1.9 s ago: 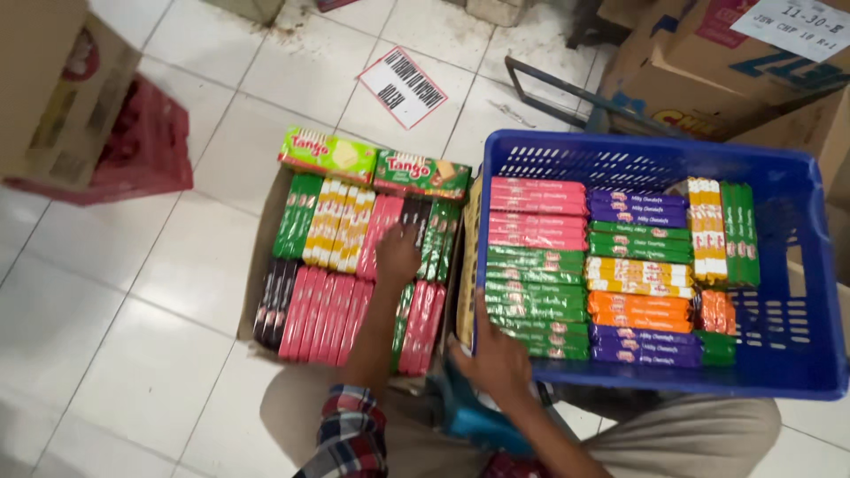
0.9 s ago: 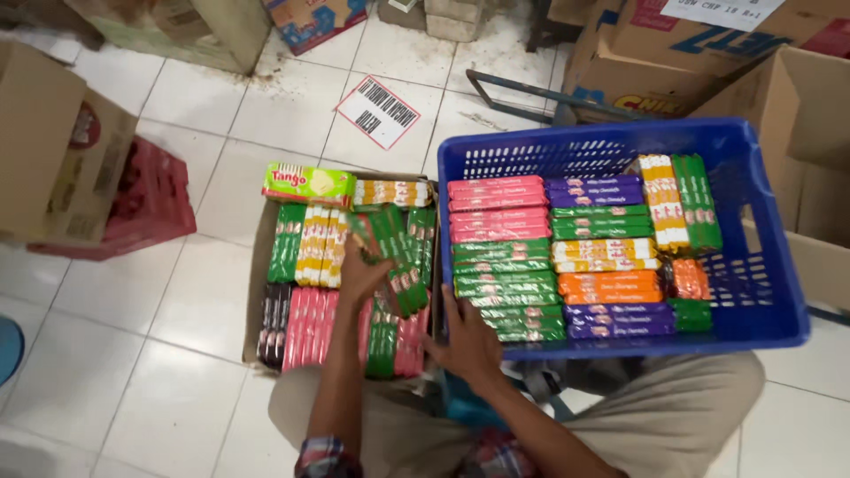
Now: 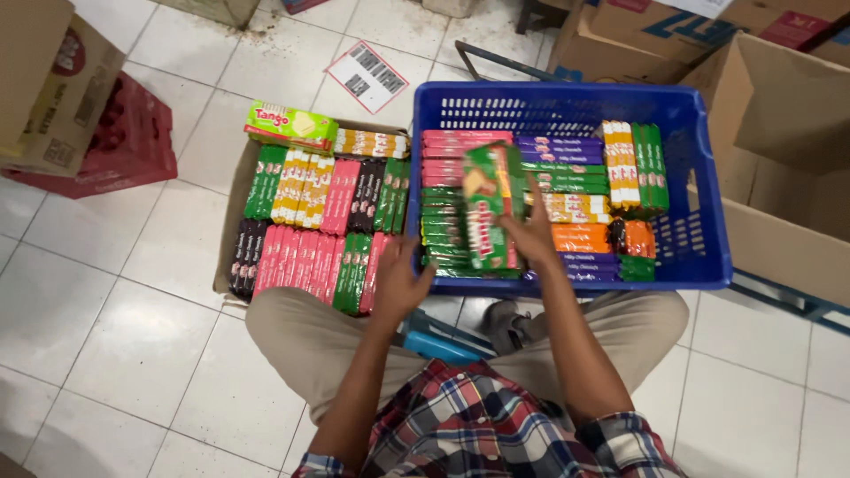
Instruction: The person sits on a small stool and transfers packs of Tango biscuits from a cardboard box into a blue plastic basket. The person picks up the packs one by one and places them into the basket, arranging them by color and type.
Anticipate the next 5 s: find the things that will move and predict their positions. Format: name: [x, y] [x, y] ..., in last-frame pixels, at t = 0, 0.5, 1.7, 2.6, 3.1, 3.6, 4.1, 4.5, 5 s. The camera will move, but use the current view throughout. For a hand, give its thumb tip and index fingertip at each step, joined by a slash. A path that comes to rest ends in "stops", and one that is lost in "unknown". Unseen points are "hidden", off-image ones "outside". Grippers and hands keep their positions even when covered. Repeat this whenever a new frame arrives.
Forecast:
dark green Tango packs: [493, 208] [527, 211] stops
lime green Tango packs: [291, 126] [291, 126] [294, 127] [402, 193] [463, 204] stops
left hand: [437, 268]/[419, 240] [396, 280]/[400, 270] [307, 145]/[317, 113] [424, 212]/[349, 169] [389, 309]/[383, 300] [363, 313]/[362, 311] [364, 303]/[367, 302] [372, 300]/[376, 301] [375, 269]/[375, 264]
right hand: [486, 221]/[523, 173] [523, 213]/[544, 192] [366, 227]/[380, 205] [407, 238]/[444, 169] [460, 206]/[486, 178] [445, 257]/[451, 240] [441, 263]/[450, 256] stops

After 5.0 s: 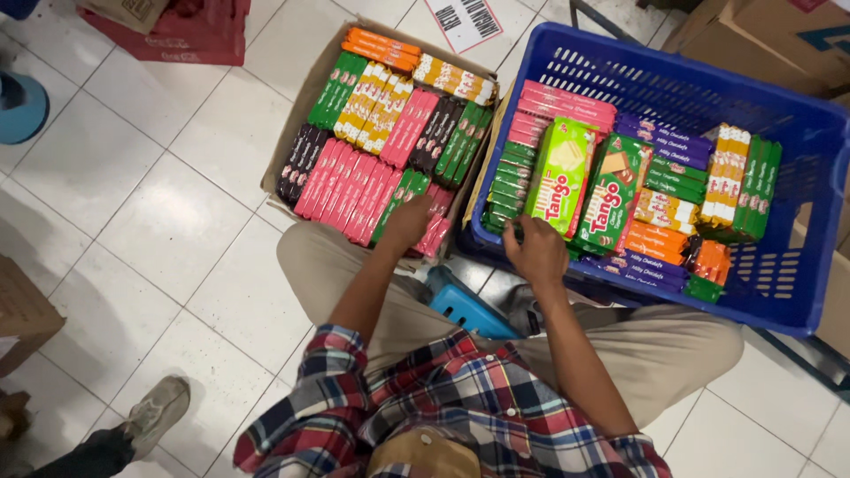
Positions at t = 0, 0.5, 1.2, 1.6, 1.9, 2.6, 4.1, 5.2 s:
pink Tango packs: [433, 219] [438, 211] [591, 201] [610, 187] [610, 182] [623, 184] stops
dark green Tango packs: [400, 202] [400, 202] [400, 202] [400, 202] [400, 202] [410, 196] [705, 204] [678, 216]
blue plastic basket: [661, 179] [654, 181] [660, 185] [660, 185] [660, 185] [653, 170] [667, 182] [617, 165]
left hand: [430, 216]/[430, 210] [445, 234]/[428, 215] [608, 286]/[618, 277] [459, 226]/[450, 213] [404, 230]/[389, 214] [414, 218]/[403, 189] [516, 254]/[522, 238] [389, 222]/[363, 199]
right hand: [507, 227]/[517, 224] [506, 229]/[517, 222] [601, 200]/[599, 190] [614, 188]/[636, 163] [618, 191]/[630, 180] [462, 239]/[488, 203] [672, 223]/[734, 179] [439, 214]/[448, 207]

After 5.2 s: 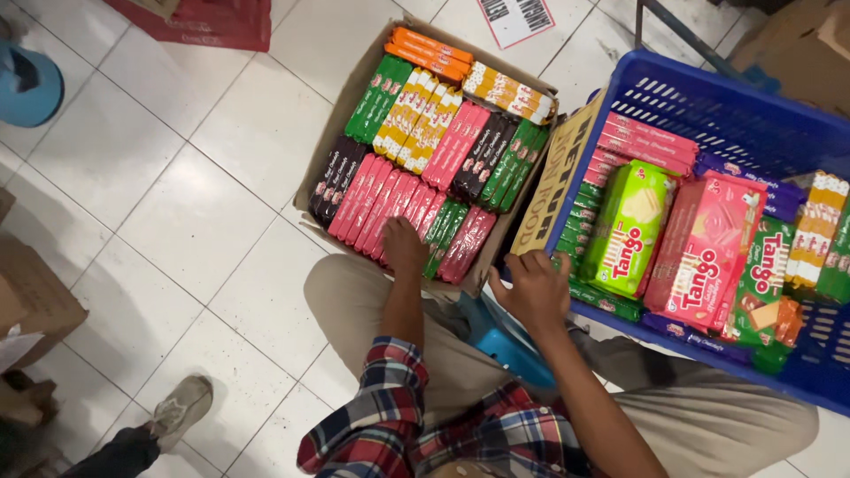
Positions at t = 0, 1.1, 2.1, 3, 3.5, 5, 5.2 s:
pink Tango packs: [416, 223] [587, 265] [832, 245] [808, 287] stops
pink Tango packs: [384, 210] [384, 210] [384, 210] [389, 207] [392, 210] outside [812, 236]
blue plastic basket: [711, 239] [810, 274] [764, 259] [736, 253] [707, 237] [774, 263] [772, 254]
left hand: [427, 248]/[401, 223] [567, 292]/[554, 239] [593, 329]/[595, 293] [410, 239]/[394, 213] [398, 228]/[381, 201] [587, 321]/[585, 287] [584, 323]/[584, 289]
right hand: [495, 267]/[507, 261] [592, 311]/[616, 248] [805, 266]/[835, 246] [491, 274]/[502, 258] [488, 273]/[501, 250] [837, 303]/outside [799, 279]/outside

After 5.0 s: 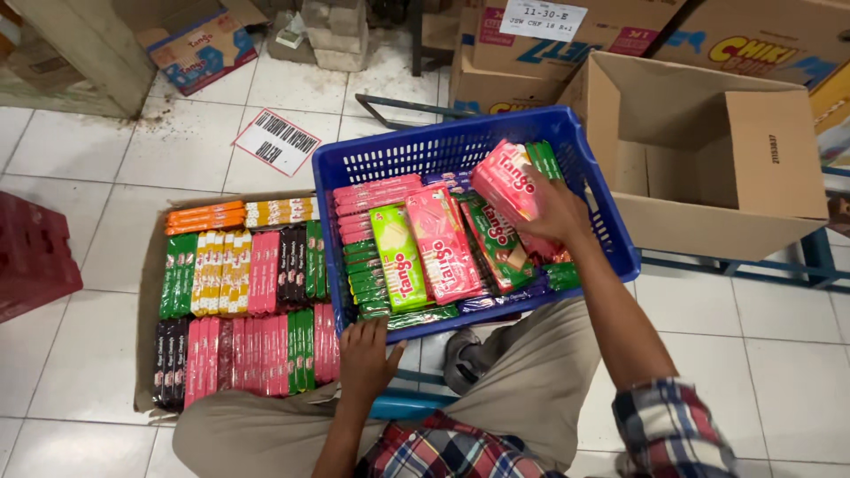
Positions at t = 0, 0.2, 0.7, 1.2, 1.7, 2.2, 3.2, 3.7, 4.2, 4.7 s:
pink Tango packs: [511, 183] [493, 194] [483, 203] stops
pink Tango packs: [202, 360] [202, 360] [202, 360] [206, 350] [216, 354] [209, 336] [507, 202] [482, 209] stops
black Tango packs: [170, 364] [170, 364] [170, 364] [170, 364] [170, 364] [170, 364] [170, 364] [170, 364] [170, 364] [176, 347]
blue plastic basket: [474, 226] [472, 221] [453, 237] [393, 248] [386, 246] [422, 233] [470, 231] [466, 224] [416, 241] [373, 232]
left hand: [404, 343]/[387, 319] [406, 346]/[390, 320] [368, 345]/[365, 334] [214, 359]/[186, 360] [210, 360]/[192, 356] [216, 337]/[186, 348] [390, 339]/[381, 326] [393, 340]/[384, 331] [249, 352]/[237, 343] [186, 360]/[152, 345]
right hand: [518, 228]/[527, 166] [501, 225]/[504, 174] [352, 307]/[342, 286] [299, 339]/[306, 329] [296, 337]/[306, 325] [285, 348]/[295, 322] [491, 215]/[527, 175] [412, 228]/[440, 186] [297, 326]/[298, 313] [303, 317]/[307, 308]

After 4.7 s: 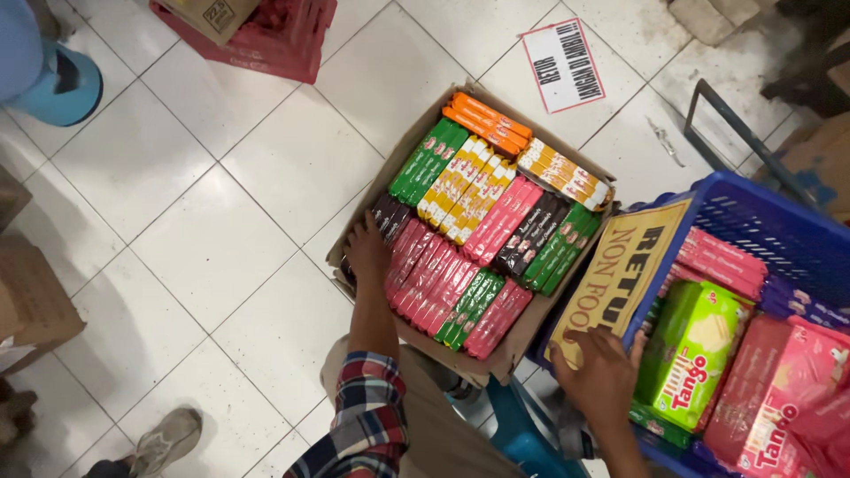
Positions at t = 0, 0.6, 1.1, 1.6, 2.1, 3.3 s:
pink Tango packs: [830, 425] [830, 425] [830, 425] [830, 425] [830, 425] outside
black Tango packs: [381, 228] [415, 267] [681, 453] outside outside outside
blue plastic basket: [730, 345] [802, 411] outside outside outside outside
left hand: [382, 247]/[366, 212] [433, 282]/[388, 241] [635, 449]/[617, 388] [640, 451]/[647, 438] [647, 458]/[652, 444] [648, 462]/[646, 440]
right hand: [557, 346]/[567, 340] [546, 346]/[563, 335] outside/[746, 425] outside outside outside

